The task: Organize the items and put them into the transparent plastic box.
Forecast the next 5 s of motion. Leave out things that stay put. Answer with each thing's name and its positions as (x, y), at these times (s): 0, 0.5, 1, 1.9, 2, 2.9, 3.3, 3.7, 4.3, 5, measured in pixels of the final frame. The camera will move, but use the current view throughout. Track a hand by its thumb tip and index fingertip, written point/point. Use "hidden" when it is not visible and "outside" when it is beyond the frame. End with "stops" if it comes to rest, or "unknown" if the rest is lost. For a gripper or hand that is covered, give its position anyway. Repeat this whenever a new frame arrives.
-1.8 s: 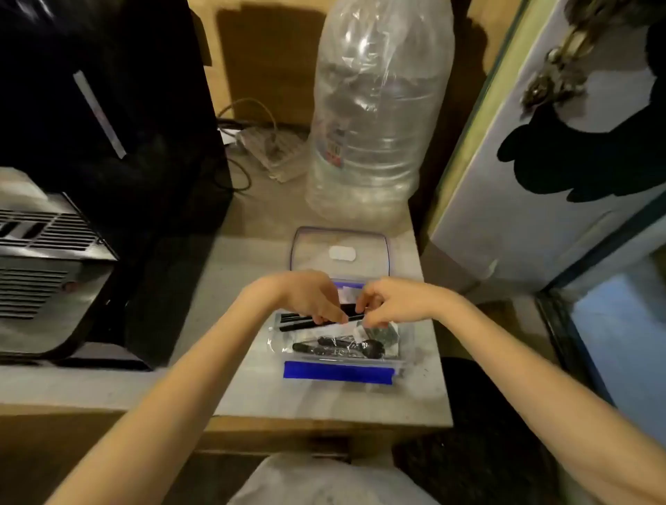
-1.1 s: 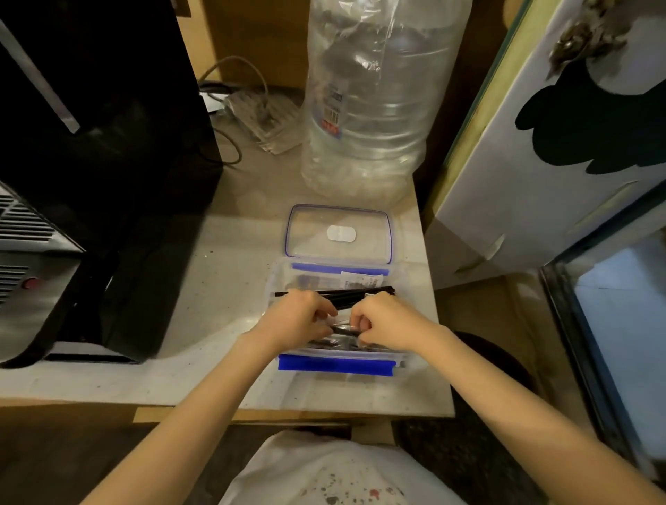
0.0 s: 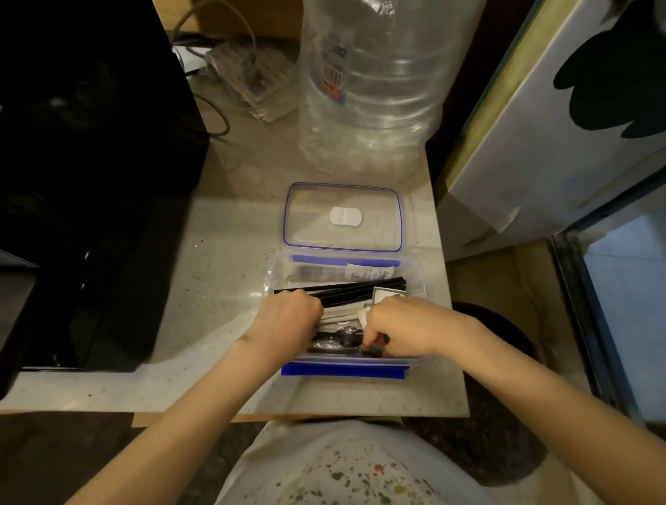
green and white sachet: (367, 315) (367, 315) (367, 315) (367, 315) (367, 315) (391, 315) (374, 321) (392, 309) (388, 313) (391, 317)
green and white sachet: (369, 273) (369, 273) (369, 273) (369, 273) (369, 273) (369, 273) (369, 273) (369, 273) (369, 273) (383, 281)
left hand: (308, 317)/(309, 317) (321, 317)/(310, 327) (318, 324)/(329, 321) (327, 326)/(332, 326) (324, 322)/(329, 323) (359, 309)/(360, 308) (354, 308)/(359, 317) (357, 313)/(368, 315) (378, 309)/(377, 317) (360, 309)/(367, 310)
right hand: (378, 342)/(355, 342) (368, 335)/(359, 338) (350, 327)/(346, 324) (360, 305)/(343, 299) (375, 291)/(360, 279) (390, 307)/(386, 299) (377, 316)/(378, 300) (394, 291)/(386, 287) (397, 265)/(393, 264) (404, 277)/(404, 277)

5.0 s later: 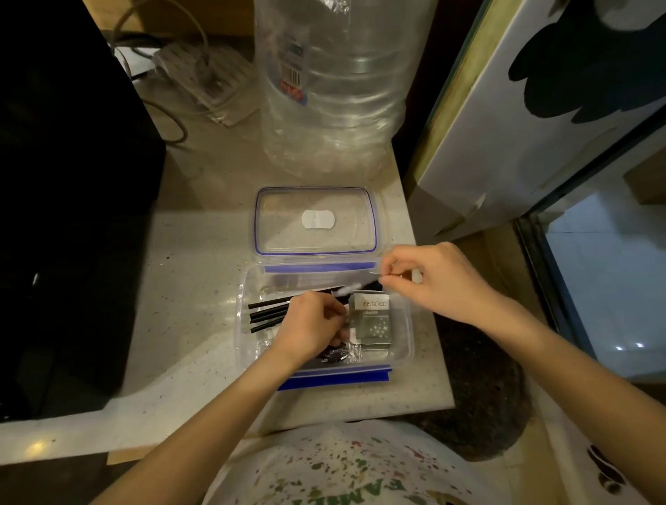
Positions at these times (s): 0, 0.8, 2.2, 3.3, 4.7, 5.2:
green and white sachet: (360, 284) (368, 320) (362, 327) (369, 332) (373, 337) (373, 338)
left hand: (339, 313)/(347, 314) (358, 345)/(342, 327) (322, 342)/(322, 332) (354, 329)/(357, 327) (351, 340)/(345, 341) (350, 335)/(342, 350)
right hand: (381, 279)/(381, 278) (366, 308)/(361, 282) (356, 324)/(379, 321) (374, 349)/(366, 318) (360, 338)/(350, 309) (355, 319)/(352, 310)

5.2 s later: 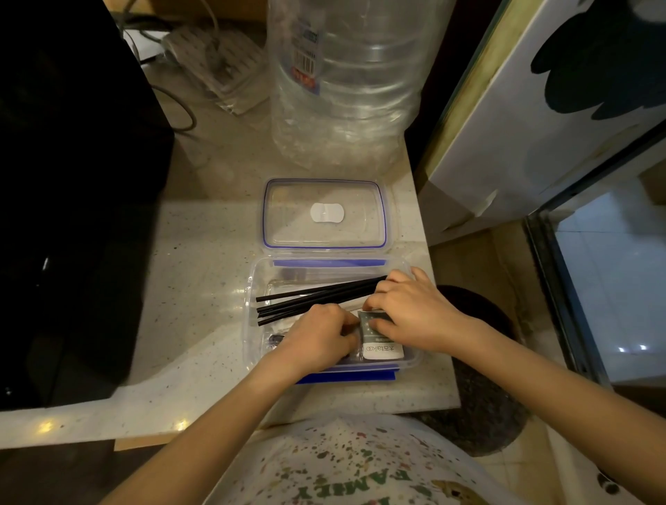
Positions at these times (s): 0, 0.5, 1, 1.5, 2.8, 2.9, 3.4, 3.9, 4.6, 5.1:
bundle of black straws: (323, 297) (323, 297) (323, 297) (323, 297) (329, 298) (328, 298) (329, 301) (330, 301) (334, 309) (337, 326)
left hand: (357, 332)/(350, 347) (350, 321)/(355, 326) (342, 319)/(347, 327) (340, 332)/(347, 326) (297, 293)/(297, 295) (299, 287)/(297, 288) (306, 297)/(303, 297) (308, 295)/(305, 296) (312, 306)/(309, 302) (322, 331)/(318, 330)
right hand: (363, 316)/(361, 307) (371, 320)/(372, 319) (362, 322)/(348, 322) (383, 341)/(350, 335) (346, 287)/(349, 283) (345, 287)/(348, 283) (353, 289)/(357, 290) (357, 283)/(361, 290) (356, 296)/(361, 299) (356, 319)/(361, 319)

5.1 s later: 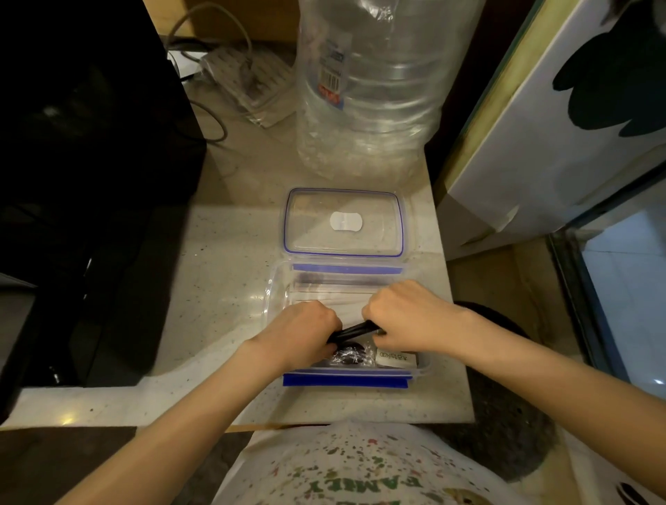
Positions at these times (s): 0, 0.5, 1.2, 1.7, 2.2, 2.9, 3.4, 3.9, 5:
bundle of black straws: (352, 331) (351, 336) (350, 335) (355, 313) (352, 313) (336, 315) (351, 311) (341, 320) (344, 325)
black spoons in clear wrappers: (347, 355) (347, 355) (347, 355) (347, 355) (347, 355) (347, 355) (319, 356) (336, 353) (336, 353)
bunch of white paper-wrapped sticks: (335, 302) (324, 297) (322, 288) (344, 292) stops
left hand: (337, 335)/(333, 334) (331, 339)/(327, 339) (329, 335)/(320, 341) (315, 299)/(322, 307) (323, 317)/(324, 312) (309, 310)/(316, 308) (309, 308)/(308, 310) (305, 317)/(307, 312) (315, 292)/(321, 287)
right hand: (371, 325)/(376, 326) (353, 307)/(354, 302) (362, 288)/(352, 288) (391, 269)/(381, 267) (392, 302)/(385, 303) (338, 328)/(346, 330) (330, 351)/(316, 346) (353, 312)/(348, 305) (383, 294)/(373, 295)

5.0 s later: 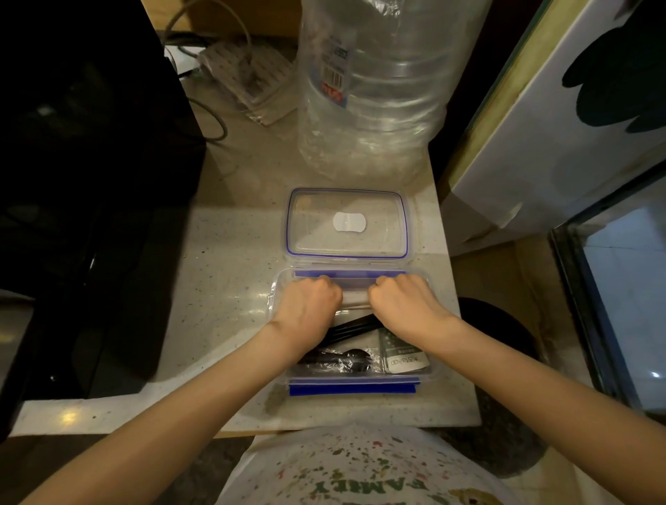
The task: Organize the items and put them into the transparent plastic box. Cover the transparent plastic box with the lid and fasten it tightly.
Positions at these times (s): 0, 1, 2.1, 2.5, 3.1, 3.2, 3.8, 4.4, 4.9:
clear plastic lid with blue seal: (348, 223) (348, 223) (348, 223) (348, 223) (348, 223) (348, 223) (348, 223) (349, 218) (354, 239)
bundle of black straws: (349, 329) (349, 329) (373, 319) (370, 316) (367, 316) (350, 324) stops
left hand: (319, 295)/(325, 289) (313, 289)/(322, 286) (369, 324)/(368, 307) (360, 320)/(364, 308) (368, 320)/(365, 309) (358, 304)/(360, 300) (284, 228)/(273, 232) (282, 220)/(278, 223) (280, 251)/(268, 214)
right hand: (387, 297)/(377, 297) (377, 293)/(368, 290) (402, 347)/(410, 329) (404, 349)/(408, 335) (400, 344)/(402, 322) (391, 328)/(391, 308) (409, 224)/(415, 229) (416, 219)/(418, 234) (449, 239)/(433, 235)

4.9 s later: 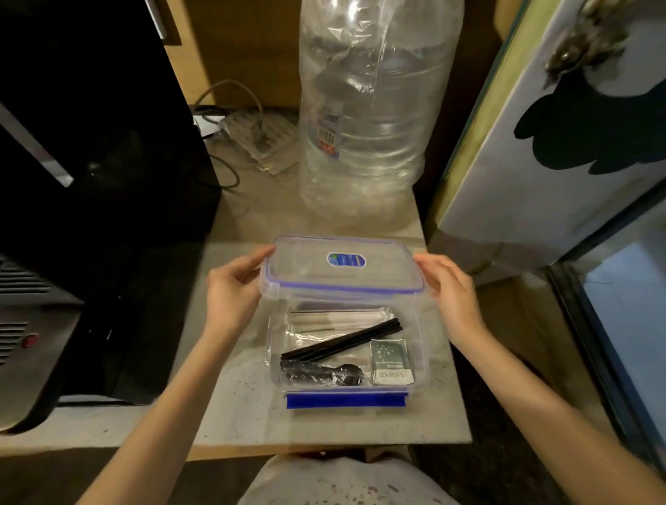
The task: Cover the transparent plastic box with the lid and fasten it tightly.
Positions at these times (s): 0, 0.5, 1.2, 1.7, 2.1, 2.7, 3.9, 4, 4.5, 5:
clear plastic lid with blue seal: (344, 262) (350, 318) (348, 333) (347, 333) (347, 331) (348, 335) (350, 332) (350, 332) (349, 333) (349, 323)
left hand: (280, 272)/(271, 241) (298, 383)/(281, 305) (291, 394)/(275, 320) (345, 416)/(343, 359) (331, 409)/(339, 355) (341, 400)/(342, 361) (340, 301)/(318, 285) (337, 298)/(316, 284) (334, 293)/(324, 283) (340, 289)/(319, 259)
right hand: (427, 262)/(411, 258) (410, 327)/(414, 294) (411, 350)/(418, 311) (358, 403)/(352, 364) (361, 415)/(349, 363) (361, 403)/(348, 362) (354, 323)/(356, 300) (356, 323)/(356, 289) (353, 325)/(360, 287) (355, 316)/(368, 276)

